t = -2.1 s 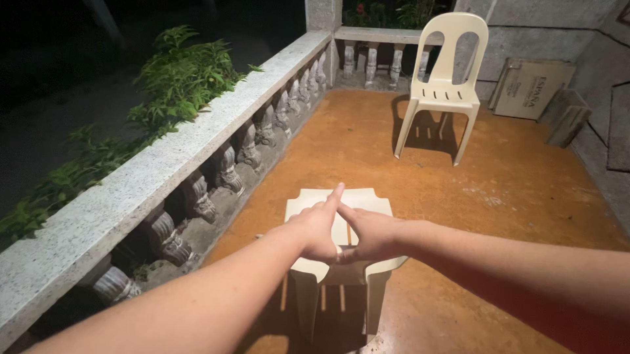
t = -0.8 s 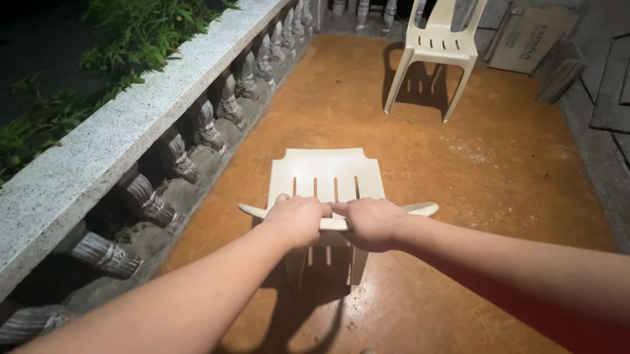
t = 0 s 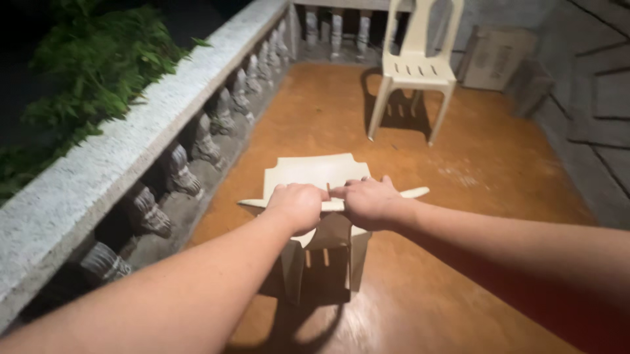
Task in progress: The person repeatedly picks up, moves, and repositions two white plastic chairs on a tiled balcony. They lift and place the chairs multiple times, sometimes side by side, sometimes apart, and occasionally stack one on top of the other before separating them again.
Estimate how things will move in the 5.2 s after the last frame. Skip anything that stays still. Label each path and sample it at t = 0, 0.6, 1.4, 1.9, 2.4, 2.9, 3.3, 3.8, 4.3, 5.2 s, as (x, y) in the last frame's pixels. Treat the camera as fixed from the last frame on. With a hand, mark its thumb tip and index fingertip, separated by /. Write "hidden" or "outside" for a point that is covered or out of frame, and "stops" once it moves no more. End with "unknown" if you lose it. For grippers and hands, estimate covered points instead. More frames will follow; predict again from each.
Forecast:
white plastic chair: (320, 202) (308, 138) (298, 76) (313, 62) (310, 37) (307, 15) (317, 4) outside outside outside
left hand: (316, 215)/(324, 210) (289, 152)/(292, 153) (297, 86)/(302, 88) (310, 68)/(311, 67) (307, 44)/(316, 47) (307, 18)/(314, 19) (308, 10)/(316, 12) outside outside outside
right hand: (342, 212)/(329, 199) (314, 146)/(304, 151) (317, 84)/(310, 83) (325, 66)/(313, 57) (326, 40)/(319, 39) (321, 26)/(323, 18) (318, 14)/(326, 9) outside outside outside

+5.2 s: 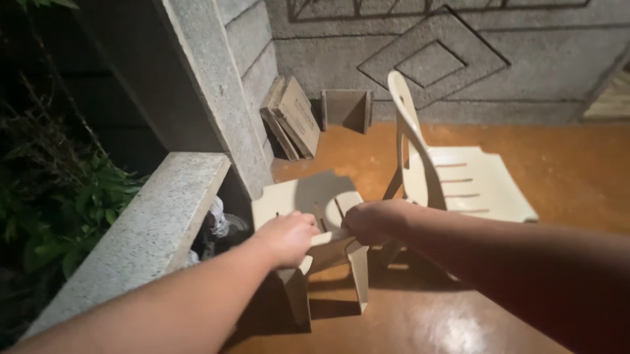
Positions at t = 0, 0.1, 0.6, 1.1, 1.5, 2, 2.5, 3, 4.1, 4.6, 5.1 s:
white plastic chair: (313, 226) (312, 224) (290, 228) (298, 211) (310, 171) (308, 147) (322, 142) (312, 150) (397, 155) stops
white plastic chair: (448, 182) (448, 182) (448, 182) (448, 182) (448, 182) (429, 183) (438, 188) (484, 234) (534, 249) (596, 275) (626, 308)
left hand: (299, 248)/(315, 242) (292, 247)/(311, 236) (335, 243)/(327, 243) (328, 220)/(329, 220) (317, 190)/(324, 183) (327, 183)/(331, 169) (347, 173)/(357, 171) (360, 178)/(364, 169) (547, 284)/(577, 287) (628, 348)/outside (588, 287)/(603, 280)
right hand: (364, 239)/(356, 245) (348, 244)/(341, 244) (355, 250)/(346, 247) (352, 234)/(338, 225) (353, 196)/(335, 179) (382, 143)/(371, 115) (411, 150)/(414, 150) (603, 279)/(583, 277) outside outside outside

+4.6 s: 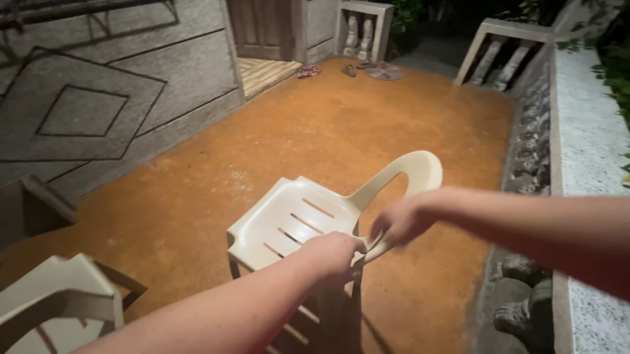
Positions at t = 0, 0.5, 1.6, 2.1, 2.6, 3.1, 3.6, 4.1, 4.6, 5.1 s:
white plastic chair: (54, 315) (54, 315) outside outside outside outside outside outside outside outside
white plastic chair: (315, 224) (339, 224) (306, 258) (306, 258) (306, 258) (327, 240) (321, 236) (299, 242) (302, 245) (290, 259)
left hand: (354, 273)/(361, 259) (315, 248)/(318, 232) outside outside outside (227, 316)/(217, 286) (238, 308)/(225, 280) (217, 316)/(218, 278) (229, 292)/(236, 280) (185, 342)/(202, 304)
right hand: (394, 250)/(374, 239) (442, 219)/(428, 224) outside/(11, 346) (125, 325)/(112, 338) (216, 306)/(204, 308) (440, 257)/(419, 247) (376, 275)/(388, 266) (358, 273)/(359, 263) (299, 281)/(307, 280) (324, 287)/(325, 288)

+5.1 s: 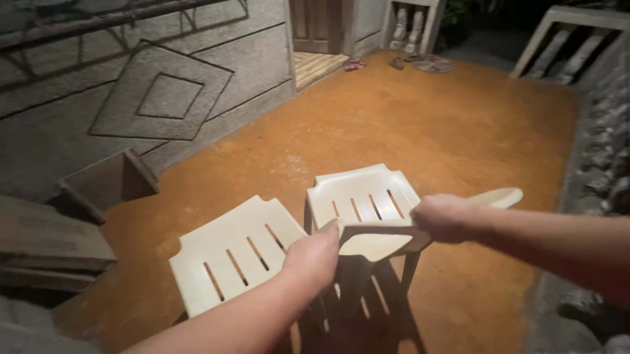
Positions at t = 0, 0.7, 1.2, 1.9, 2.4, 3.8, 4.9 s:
white plastic chair: (246, 270) (251, 282) (253, 288) (275, 207) (292, 167) (293, 158) (313, 154)
white plastic chair: (369, 218) (441, 258) (444, 257) (444, 257) (444, 257) (444, 257) (459, 261)
left hand: (323, 249)/(330, 226) (328, 272)/(341, 243) (303, 337)/(302, 313) (287, 228)/(289, 221) (309, 187)/(307, 180) (293, 168)/(299, 168) (340, 170)/(347, 170)
right hand: (429, 226)/(428, 229) (457, 272)/(466, 269) (336, 318)/(300, 280) (322, 216)/(307, 213) (337, 181)/(323, 176) (316, 175)/(315, 176) (455, 283)/(445, 279)

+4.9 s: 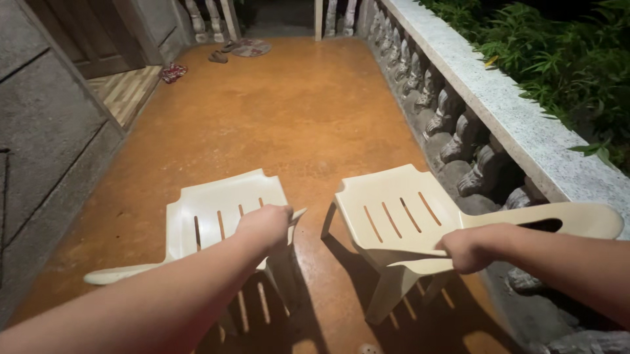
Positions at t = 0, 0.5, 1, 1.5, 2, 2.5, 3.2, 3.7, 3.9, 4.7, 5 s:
white plastic chair: (231, 236) (231, 238) (229, 242) (227, 245) (224, 234) (215, 236) (213, 221) (214, 209) (239, 212) (224, 193) (226, 191)
white plastic chair: (413, 226) (384, 218) (384, 230) (377, 214) (366, 193) (359, 190) (352, 186) (371, 186) stops
left hand: (279, 233)/(285, 225) (254, 244)/(270, 232) (261, 259)/(267, 241) (258, 262)/(266, 245) (235, 277)/(243, 234) (205, 255)/(211, 254) (216, 210)/(218, 212) (229, 201)/(233, 190) (172, 204)/(166, 203) (123, 155)/(127, 157) (107, 149)/(107, 148)
right hand: (457, 265)/(439, 263) (386, 249)/(366, 254) (413, 281)/(365, 249) (393, 245)/(375, 239) (389, 229)/(347, 191) (369, 216)/(351, 194) (353, 189)/(328, 186) (287, 206)/(274, 172) (272, 173)/(275, 190) (256, 171)/(253, 183) (238, 188)/(239, 193)

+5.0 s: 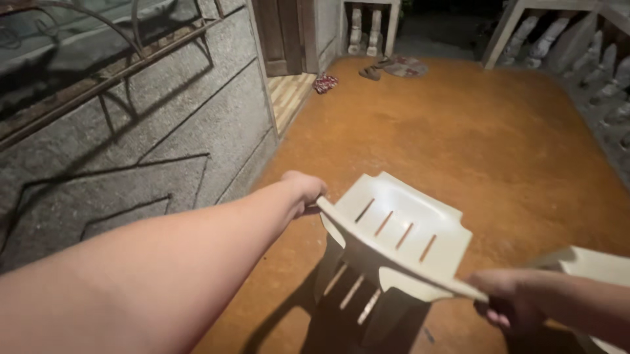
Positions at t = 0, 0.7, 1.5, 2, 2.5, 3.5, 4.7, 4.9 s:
white plastic chair: (389, 241) (382, 198) (374, 174) (386, 168) stops
white plastic chair: (596, 285) (596, 285) (596, 285) (596, 285) (596, 285) (596, 285) outside (622, 302)
left hand: (326, 188)/(324, 186) (316, 106)/(312, 102) (316, 106)/(309, 74) (335, 95)/(330, 63) (527, 122)/(549, 108) outside outside outside
right hand: (463, 281)/(475, 295) (376, 218)/(375, 221) (337, 141)/(332, 152) (391, 152)/(391, 156) outside outside outside outside

